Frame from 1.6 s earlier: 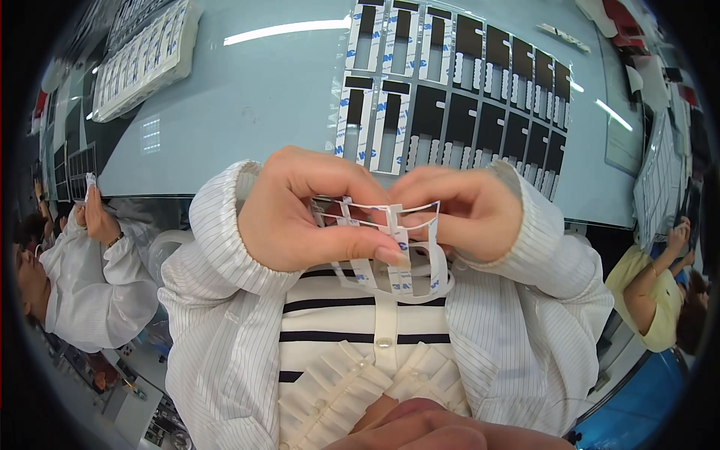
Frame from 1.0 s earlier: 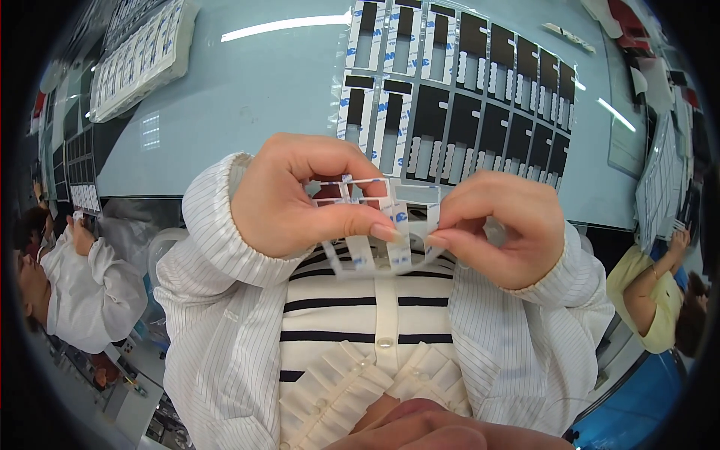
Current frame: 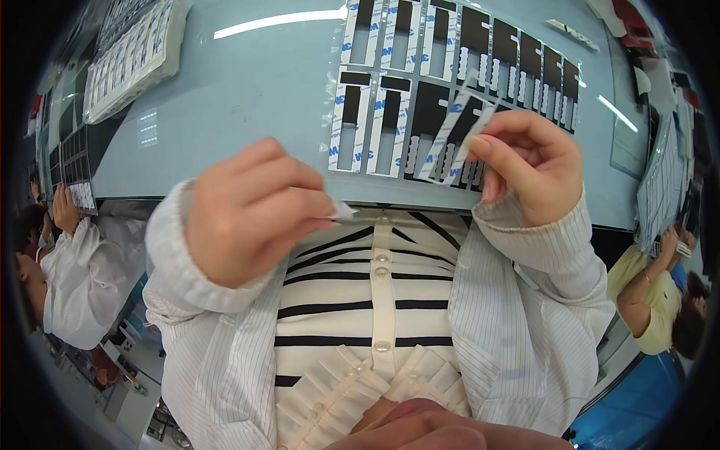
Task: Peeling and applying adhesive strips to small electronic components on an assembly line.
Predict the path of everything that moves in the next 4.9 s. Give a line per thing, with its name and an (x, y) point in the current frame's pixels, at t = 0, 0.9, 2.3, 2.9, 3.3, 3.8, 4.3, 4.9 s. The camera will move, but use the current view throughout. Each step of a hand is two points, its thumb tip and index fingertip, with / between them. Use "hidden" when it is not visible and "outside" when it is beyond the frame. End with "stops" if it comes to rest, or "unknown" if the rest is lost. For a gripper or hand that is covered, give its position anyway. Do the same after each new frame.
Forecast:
white 3M adhesive frame: (454, 137) (423, 137) (499, 63) (492, 64) (493, 56) (493, 49) (493, 39) (470, 174)
clear backing strip with adhesive frames: (341, 211) (382, 230) (395, 223) (387, 222) (386, 223) (380, 219) (385, 222) (400, 233)
left hand: (316, 223)/(317, 203) (360, 231)/(360, 220) (378, 225)/(384, 207) (371, 218)/(378, 203) (375, 217)/(372, 211) (364, 211)/(361, 206) (369, 213)/(363, 209) (372, 226)/(367, 220)
right hand: (478, 148)/(476, 134) (446, 148)/(445, 136) (465, 184)/(508, 81) (450, 189)/(501, 84) (451, 172)/(503, 66) unknown

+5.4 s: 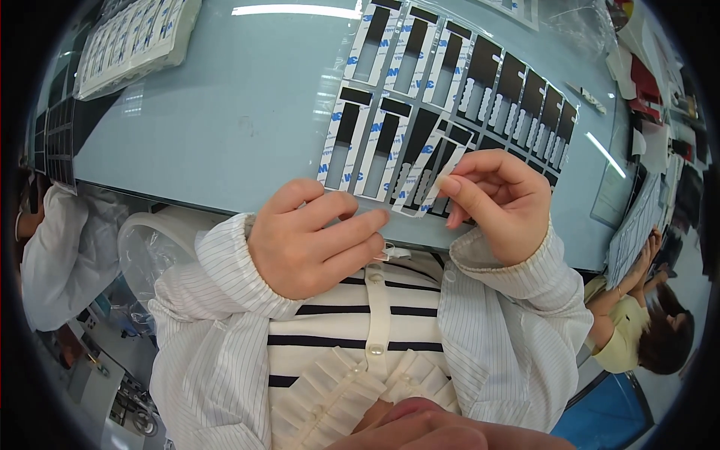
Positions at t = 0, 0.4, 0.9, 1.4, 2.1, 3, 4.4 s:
left hand: (362, 245)/(368, 238) (359, 245)/(367, 238) (367, 243)/(364, 236) (375, 238)/(378, 232) (375, 239)/(380, 231) (364, 250)/(362, 241) (363, 254)/(355, 247)
right hand: (449, 183)/(450, 170) (445, 181)/(446, 168) (443, 184)/(442, 171) (435, 177)/(436, 166) (437, 174)/(435, 163) (445, 182)/(446, 166) (444, 185)/(445, 170)

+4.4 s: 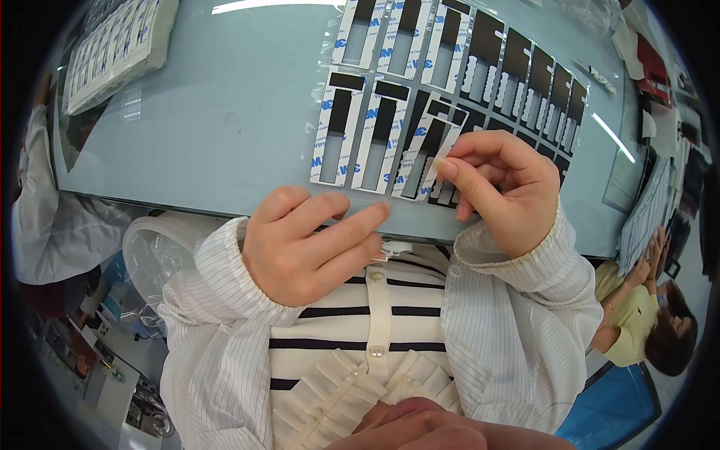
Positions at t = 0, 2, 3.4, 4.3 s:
white 3M adhesive frame: (428, 153) (425, 151) (426, 157) (413, 151)
left hand: (365, 244)/(356, 237) (358, 239)/(348, 239) (377, 235)/(363, 245) (380, 240)/(371, 233)

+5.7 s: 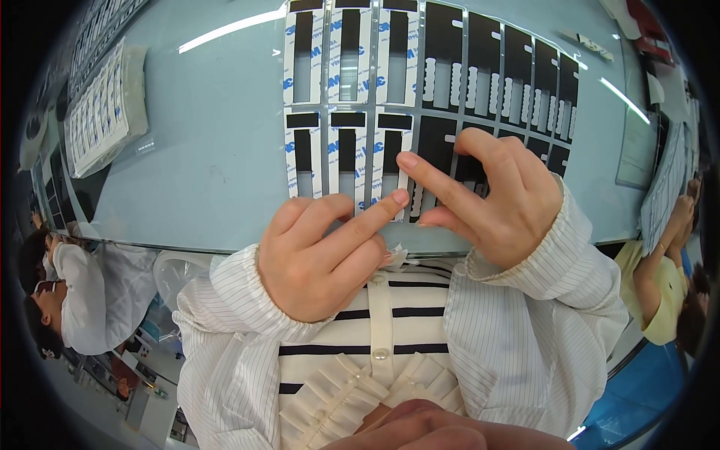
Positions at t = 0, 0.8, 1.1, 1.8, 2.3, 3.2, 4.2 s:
white 3M adhesive frame: hidden hidden hidden hidden hidden (397, 296) (399, 273)
clear backing strip with adhesive frames: (394, 258) (396, 256) (394, 252) (385, 254) (387, 288) (367, 295) (370, 278)
left hand: (370, 254)/(356, 245) (372, 249)/(363, 243) (373, 241)/(375, 227) (375, 245)/(365, 242) (361, 263)/(353, 264) (374, 288)/(361, 266) (390, 271)/(367, 256)
right hand: (433, 216)/(416, 160) (429, 199)/(410, 113) (417, 216)/(393, 130) (411, 213)/(388, 109) (395, 195)/(372, 100) (423, 267)/(409, 257) (441, 243)/(417, 215)

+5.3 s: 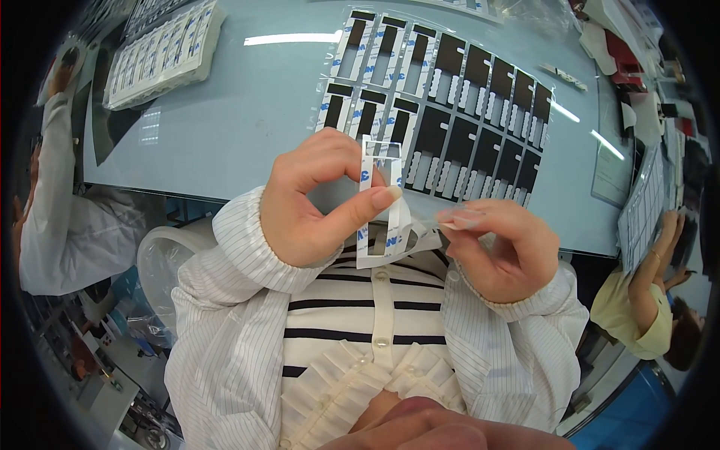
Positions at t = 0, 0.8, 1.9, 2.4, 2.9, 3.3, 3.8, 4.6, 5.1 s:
white 3M adhesive frame: (459, 222) (440, 156) (434, 153) (431, 154) (431, 153) (437, 153) (431, 153) stops
clear backing strip with adhesive frames: (382, 210) (382, 231) (398, 234) stops
left hand: (385, 196)/(368, 195) (363, 243)/(353, 224) (379, 242)/(369, 227) (380, 243)/(368, 231) (379, 243)/(366, 231) (381, 244)/(366, 232) (381, 243)/(366, 231) (376, 230)/(360, 232) (386, 234)/(362, 231)
right hand: (453, 230)/(458, 212) (455, 161)/(459, 149) (444, 164)/(450, 149) (445, 165)/(451, 152) (445, 164)/(451, 152) (450, 160)/(457, 147) (445, 165)/(449, 152) stops

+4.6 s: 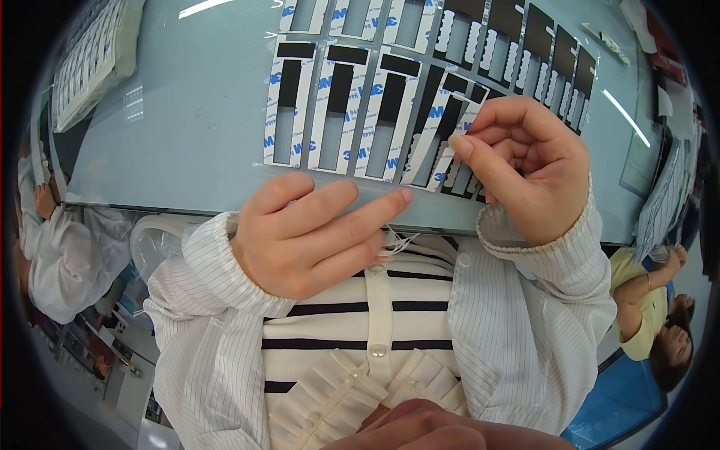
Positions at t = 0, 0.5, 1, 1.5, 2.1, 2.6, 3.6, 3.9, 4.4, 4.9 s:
white 3M adhesive frame: (441, 133) (440, 132) (440, 132) (422, 129) (436, 130) (440, 132) (430, 127) stops
clear backing strip with adhesive frames: (397, 242) (398, 239) (401, 241) (402, 241) (414, 228) (419, 227) (409, 228) stops
left hand: (367, 230)/(346, 237) (380, 237)/(349, 235) (381, 235)/(349, 235) (369, 223)/(349, 234) (382, 229)/(374, 232) (389, 233)/(385, 225) (381, 234)/(376, 226) (372, 236)/(376, 223) (365, 238)/(377, 222) (371, 236)/(383, 221)
right hand: (461, 145)/(469, 124) (459, 148)/(465, 126) (459, 149)/(467, 125) (448, 150)/(455, 123) (463, 137)/(472, 123) (463, 134)/(473, 124) (473, 176)/(477, 117) (456, 193)/(452, 125) (448, 175)/(440, 95) (463, 164)/(461, 79)

